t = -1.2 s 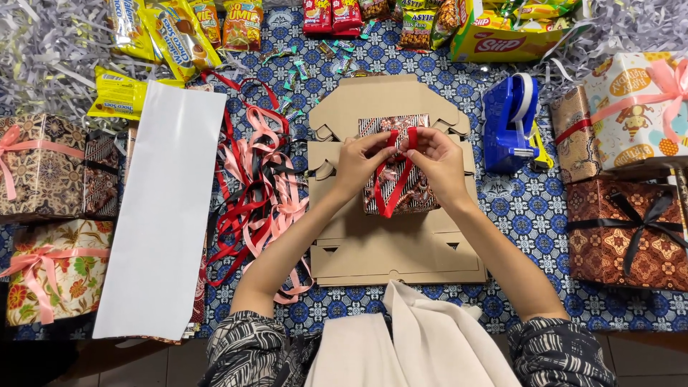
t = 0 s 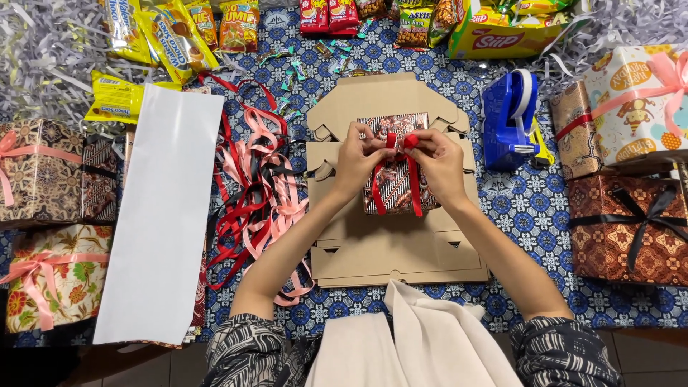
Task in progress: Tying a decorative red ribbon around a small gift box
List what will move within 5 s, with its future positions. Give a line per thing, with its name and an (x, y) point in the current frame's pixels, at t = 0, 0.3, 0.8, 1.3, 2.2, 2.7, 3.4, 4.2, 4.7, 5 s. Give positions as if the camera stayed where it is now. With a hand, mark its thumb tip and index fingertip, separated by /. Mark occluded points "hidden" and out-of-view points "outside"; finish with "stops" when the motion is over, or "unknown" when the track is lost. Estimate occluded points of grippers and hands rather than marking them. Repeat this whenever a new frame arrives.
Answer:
left hand: (395, 152)/(372, 140) (394, 152)/(378, 132) (393, 150)/(378, 134) (392, 151)/(381, 117) (391, 152)/(385, 116) (388, 149)/(379, 106) (389, 153)/(384, 111) (388, 154)/(392, 149) stops
right hand: (405, 151)/(409, 134) (406, 156)/(402, 142) (404, 150)/(420, 131) (399, 156)/(404, 135) (407, 148)/(421, 144) (404, 150)/(417, 141) (393, 161)/(405, 131) (396, 161)/(399, 149) stops

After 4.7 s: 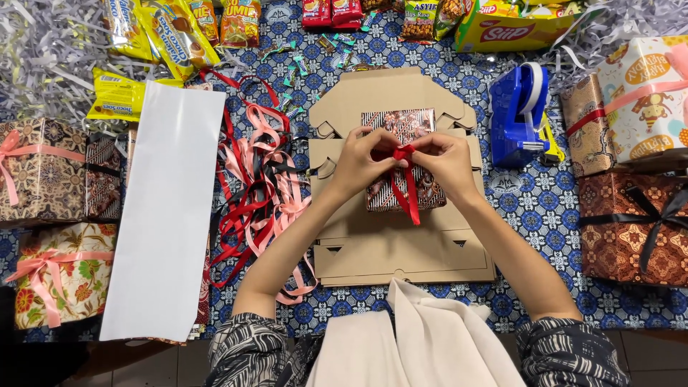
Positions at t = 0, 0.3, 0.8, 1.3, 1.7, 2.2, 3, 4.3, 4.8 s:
left hand: (401, 160)/(398, 144) (397, 152)/(396, 143) (393, 148)/(398, 127) (391, 144)/(388, 123) (396, 139)/(395, 126) (396, 143)/(394, 125) (400, 145)/(398, 147) (403, 155)/(397, 153) (401, 142)/(403, 138)

